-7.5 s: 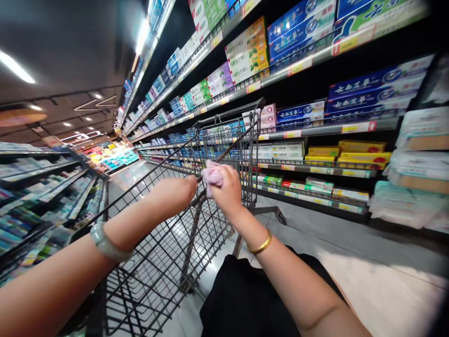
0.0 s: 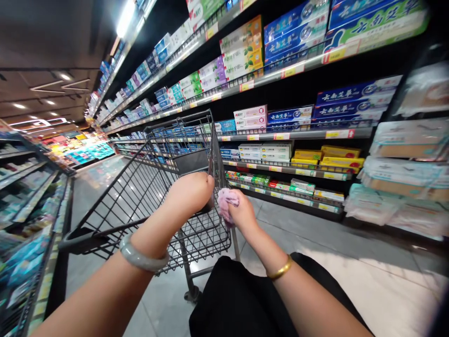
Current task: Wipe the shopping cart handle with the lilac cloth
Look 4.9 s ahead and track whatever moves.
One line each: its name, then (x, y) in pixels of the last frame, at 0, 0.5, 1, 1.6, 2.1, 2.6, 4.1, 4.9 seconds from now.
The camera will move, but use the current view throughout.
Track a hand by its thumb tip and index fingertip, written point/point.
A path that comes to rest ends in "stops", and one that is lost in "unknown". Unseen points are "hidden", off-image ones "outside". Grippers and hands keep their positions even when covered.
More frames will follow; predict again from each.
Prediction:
lilac cloth: (227, 201) (226, 202) (228, 196) (226, 210) (221, 189) (218, 190) (227, 191) (250, 182)
left hand: (205, 185)/(205, 187) (206, 184)/(206, 186) (205, 186)/(207, 186) (201, 188)/(193, 205) (199, 189)/(192, 201) (198, 189)/(192, 201) (210, 197)/(195, 207) (239, 186)/(220, 196)
right hand: (228, 203)/(223, 192) (225, 201)/(223, 193) (226, 202)/(225, 188) (226, 207)/(225, 201) (221, 200)/(221, 183) (217, 202)/(215, 187) (226, 203)/(225, 188) (247, 189)/(249, 175)

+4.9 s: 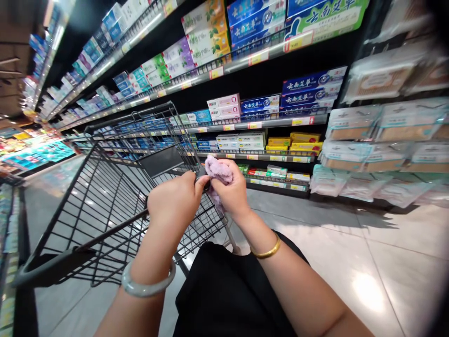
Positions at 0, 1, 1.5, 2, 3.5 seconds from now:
lilac cloth: (217, 172) (218, 174) (204, 161) (207, 162) (214, 166)
black wire shopping cart: (130, 197) (134, 190) (137, 183) (139, 182) (140, 187)
left hand: (205, 177)/(190, 189) (203, 157)/(195, 165) (189, 163)/(185, 169) (192, 154)/(186, 162) (186, 162)/(186, 158)
right hand: (214, 179)/(216, 165) (218, 176)/(220, 166) (204, 170)/(203, 157) (208, 169)/(205, 158) (214, 171)/(213, 162)

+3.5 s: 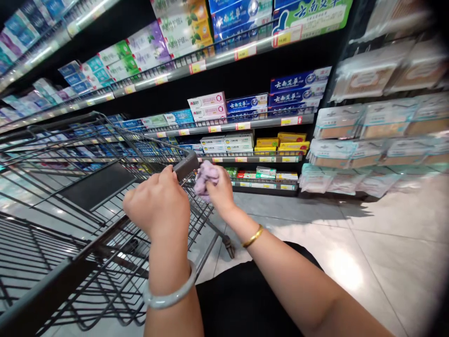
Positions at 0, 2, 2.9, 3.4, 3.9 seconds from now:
lilac cloth: (206, 177) (208, 182) (201, 176) (184, 174) (169, 177)
black wire shopping cart: (95, 225) (105, 202) (96, 202) (95, 199) hidden
left hand: (171, 176)/(169, 170) (158, 182)/(158, 180) (140, 192)/(139, 205) (146, 189)/(148, 199) unknown
right hand: (206, 183)/(204, 171) (207, 184)/(211, 176) (197, 177)/(201, 167) (187, 180)/(187, 161) (177, 186)/(174, 170)

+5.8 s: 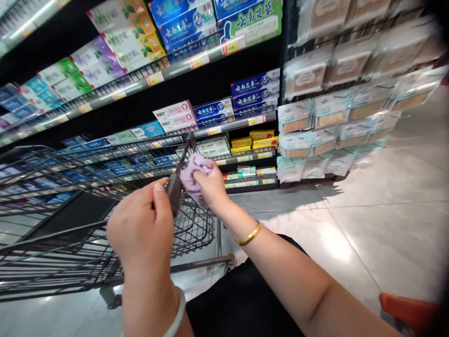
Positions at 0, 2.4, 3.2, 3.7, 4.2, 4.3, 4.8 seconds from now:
lilac cloth: (195, 175) (211, 180) (215, 182) (214, 180) (215, 166) (211, 153) (209, 149)
black wire shopping cart: (102, 220) (113, 201) (111, 204) (114, 207) (114, 206) (112, 208) (107, 213)
left hand: (155, 188)/(160, 179) (147, 193)/(149, 219) (177, 199)/(161, 204) (188, 183)/(176, 190) (181, 177)/(174, 174) (179, 177)/(170, 181) (182, 176)/(173, 182)
right hand: (196, 173)/(198, 164) (208, 176)/(206, 166) (210, 179)/(209, 173) (211, 180)/(208, 175) (213, 166)/(212, 153) (212, 161)/(210, 146) (209, 154)/(214, 140)

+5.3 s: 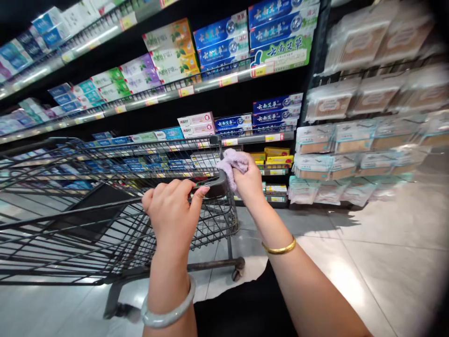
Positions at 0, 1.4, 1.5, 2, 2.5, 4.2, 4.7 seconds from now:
lilac cloth: (232, 165) (228, 163) (227, 163) (202, 180) (232, 191) hidden (233, 206)
black wire shopping cart: (126, 213) (127, 215) (128, 215) (99, 237) (82, 249) (115, 238) (124, 237)
left hand: (206, 187)/(194, 191) (204, 191)/(193, 191) (205, 191)/(194, 190) (203, 196)/(196, 197) (209, 195)/(197, 190) (208, 186)/(197, 184) (207, 187)/(197, 183)
right hand: (232, 168)/(233, 153) (227, 169)/(229, 154) (227, 169)/(227, 154) (211, 182)/(200, 170) (222, 179)/(224, 172) unknown

